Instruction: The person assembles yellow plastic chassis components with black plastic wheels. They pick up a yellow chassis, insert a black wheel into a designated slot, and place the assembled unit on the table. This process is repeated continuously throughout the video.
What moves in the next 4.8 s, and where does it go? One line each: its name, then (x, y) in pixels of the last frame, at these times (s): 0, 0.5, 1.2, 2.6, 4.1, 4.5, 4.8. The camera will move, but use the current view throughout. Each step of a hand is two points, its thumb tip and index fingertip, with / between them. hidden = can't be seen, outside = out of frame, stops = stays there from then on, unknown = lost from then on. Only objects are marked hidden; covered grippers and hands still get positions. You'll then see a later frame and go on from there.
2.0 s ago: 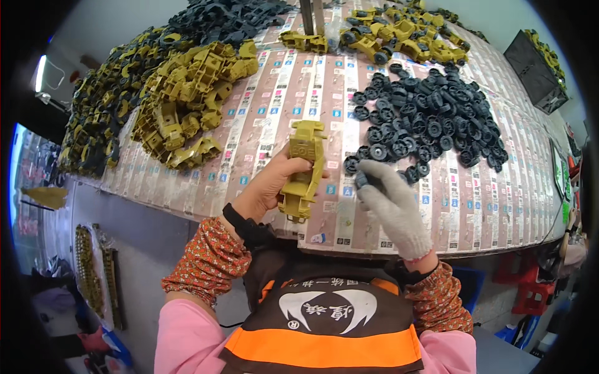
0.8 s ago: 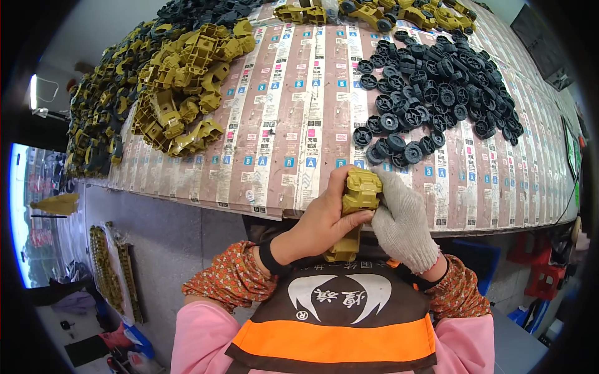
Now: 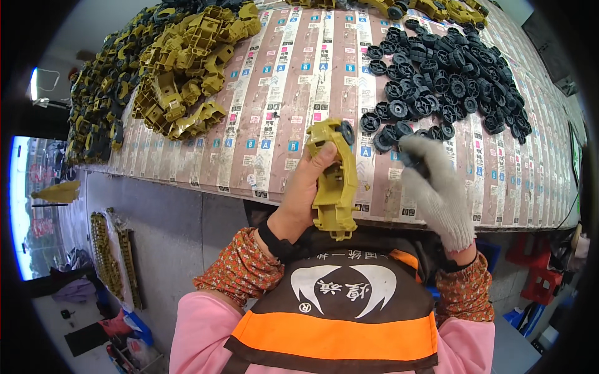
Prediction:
yellow plastic chassis: (334, 178) (331, 167) (334, 167) (336, 159) (339, 176) (344, 184) (350, 187)
black plastic wheel: (347, 133) (335, 121) (343, 129) hidden hidden hidden hidden
black plastic wheel: (410, 158) (365, 194) hidden hidden hidden hidden hidden
black plastic wheel: hidden hidden hidden hidden (424, 134) (387, 146) (381, 154)
left hand: (329, 144)/(340, 141) (334, 141)/(324, 125) (347, 154)/(316, 120) (319, 128)/(336, 122) (341, 151)/(343, 139) (351, 165)/(347, 143) (365, 175)/(346, 136)
right hand: (410, 173)/(407, 145) (373, 202)/(360, 182) (371, 212)/(365, 182) (433, 114)/(437, 108) (429, 131)/(431, 121) (391, 153)/(388, 139) (382, 165)/(383, 145)

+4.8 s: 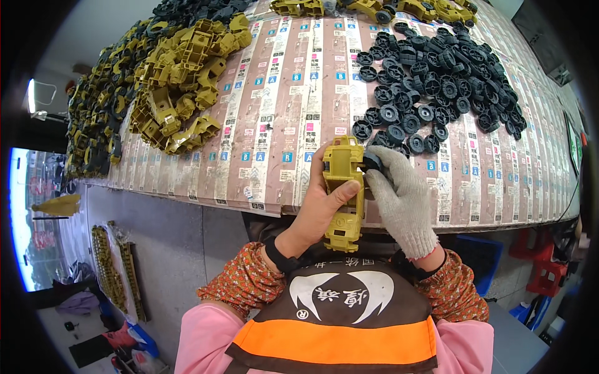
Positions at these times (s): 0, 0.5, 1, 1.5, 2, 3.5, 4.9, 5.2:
yellow plastic chassis: (343, 194) (348, 195) (358, 207) (343, 190) (334, 176) (363, 205) (327, 175) (318, 153)
black plastic wheel: (373, 161) (372, 165) (368, 162) (364, 159) (340, 137) (324, 191) (332, 129) hidden
black plastic wheel: hidden hidden (432, 144) (435, 146) (373, 198) (402, 184) (354, 200) hidden
black plastic wheel: hidden hidden hidden hidden hidden hidden (381, 194) (412, 173)
left hand: (358, 183)/(338, 145) (366, 191)/(337, 144) (374, 216)/(360, 164) (355, 171)/(342, 145) (331, 149)/(334, 142) (319, 177)/(337, 144) (319, 149)/(328, 142) (308, 132)/(306, 119)
right hand: (374, 171)/(374, 152) (375, 180)/(374, 156) (386, 202)/(380, 180) (440, 147)/(436, 129) (375, 208)/(374, 189) (398, 207)/(401, 187) (390, 200)/(377, 177) (422, 178)/(411, 161)

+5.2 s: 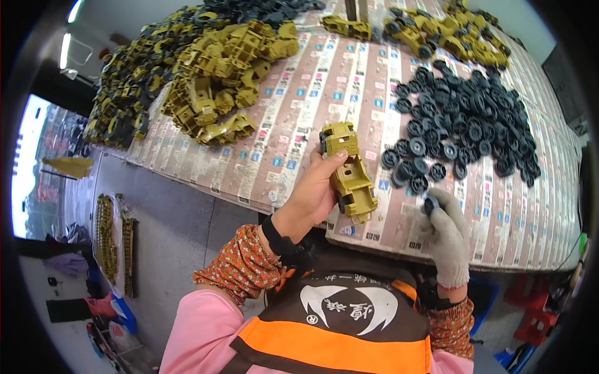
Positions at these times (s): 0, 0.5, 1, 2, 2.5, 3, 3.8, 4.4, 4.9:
yellow plastic chassis: (349, 172) (414, 65) (414, 39) (414, 39) (414, 39) (414, 39) (414, 39) hidden hidden
yellow plastic chassis: hidden hidden hidden (353, 116) (358, 103) (346, 183) (352, 226) (364, 227) (372, 239)
black plastic wheel: (430, 206) (445, 210) (445, 214) (448, 208) (443, 204) (410, 202) (388, 198) (388, 205) (381, 195)
left hand: (344, 151)/(343, 139) (407, 47)/(407, 48) (391, 45)/(391, 36) (351, 130)/(341, 109) (359, 130)/(345, 106) (339, 166)/(360, 163) (368, 209)/(364, 185) (379, 225)/(366, 183) (384, 245)/(380, 198)
right hand: (438, 212)/(431, 194) (450, 216)/(444, 200) (448, 221)/(447, 204) (452, 214)/(450, 197) (446, 214)/(445, 192) (424, 207)/(408, 186) (396, 209)/(393, 185) (392, 221)/(395, 190) (398, 235)/(399, 210)

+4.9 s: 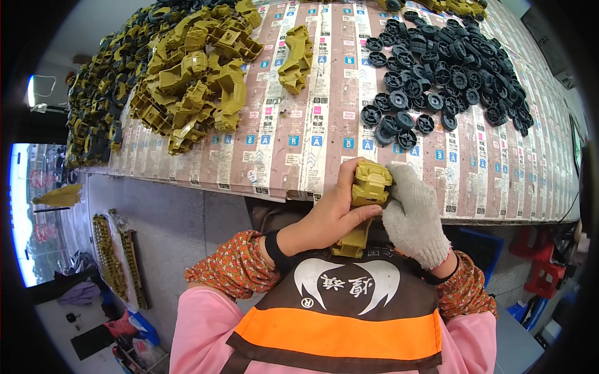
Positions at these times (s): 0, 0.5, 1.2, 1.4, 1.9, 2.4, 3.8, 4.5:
yellow plastic chassis: (363, 206) (337, 187) (333, 173) (333, 173) (348, 174) (356, 202) (347, 188) (357, 194)
black plastic wheel: (365, 156) (355, 147) (338, 125) (336, 125) hidden hidden hidden hidden
black plastic wheel: (406, 138) (407, 137) (369, 190) (365, 194) hidden hidden hidden hidden
black plastic wheel: hidden hidden hidden hidden hidden hidden (381, 153) (362, 152)
left hand: (377, 210)/(365, 160) (347, 162)/(342, 143) (334, 145)/(329, 132) (336, 146)/(325, 130) (366, 176)/(334, 127) (370, 206)/(368, 144) (360, 174)/(345, 132) (376, 200)/(355, 145)
right hand: (392, 197)/(388, 170) (414, 140)/(421, 134) (371, 199)/(368, 178) (370, 207)/(366, 183) (373, 221)/(364, 198) (390, 185)/(388, 152) (386, 162)/(384, 142) (383, 190)/(381, 169)

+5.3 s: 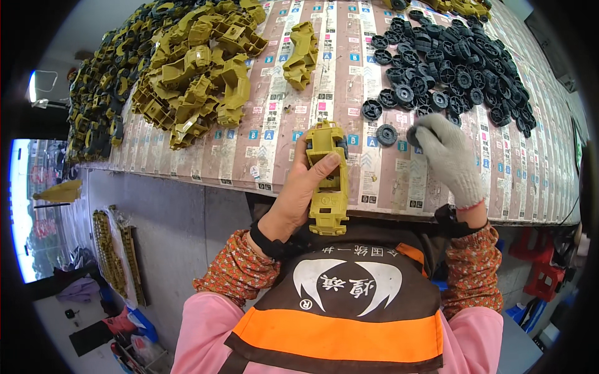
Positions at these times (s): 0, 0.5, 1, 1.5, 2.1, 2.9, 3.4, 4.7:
yellow plastic chassis: (328, 180) (339, 175) (336, 162) (334, 160) (346, 161) (382, 53) outside outside
yellow plastic chassis: (300, 55) (300, 55) (300, 55) (300, 55) (300, 55) (300, 55) (300, 55) (330, 145)
black plastic wheel: (343, 147) (355, 142) (342, 123) (339, 120) (349, 88) (360, 49) hidden hidden
black plastic wheel: (415, 137) (424, 144) (370, 191) (371, 191) (388, 152) (408, 99) hidden hidden
left hand: (333, 152)/(327, 135) (344, 148)/(336, 130) (336, 135)/(328, 121) (340, 136)/(316, 110) (376, 162)/(316, 109) (296, 112)/(296, 97) (250, 93)/(246, 81) (323, 106)/(327, 100)
right hand: (420, 133)/(419, 126) (423, 151)/(424, 130) (381, 194)/(367, 176) (381, 194)/(369, 179) (376, 219)/(371, 180) (416, 81)/(408, 84) outside (369, 121)/(366, 103)

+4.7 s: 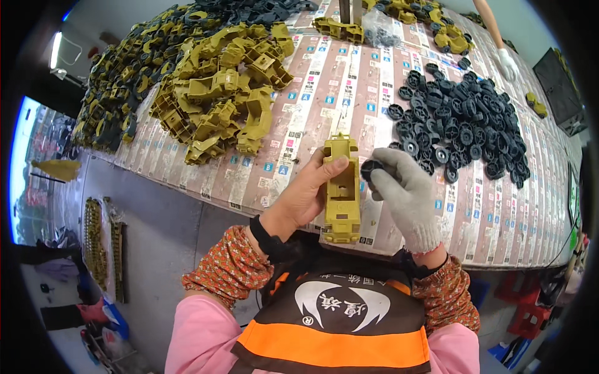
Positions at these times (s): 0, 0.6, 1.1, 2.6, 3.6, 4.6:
yellow plastic chassis: (342, 189) (350, 213) (357, 221) (328, 194) (342, 199) (375, 215)
black plastic wheel: (371, 170) (377, 186) (381, 195) (335, 159) hidden hidden
black plastic wheel: hidden (382, 160) (382, 160) (366, 219) hidden hidden
black plastic wheel: hidden hidden (391, 184) (391, 184) (391, 184) (421, 171)
left hand: (341, 154)/(344, 146) (360, 192)/(351, 172) (368, 214)/(357, 181) (334, 172)/(325, 161) (358, 195)/(335, 164) (335, 198)/(361, 177)
right hand: (379, 173)/(379, 155) (379, 197)/(382, 182) (383, 210)/(384, 191) (368, 227)/(368, 209) (371, 248)/(361, 223) (416, 179)/(419, 170)

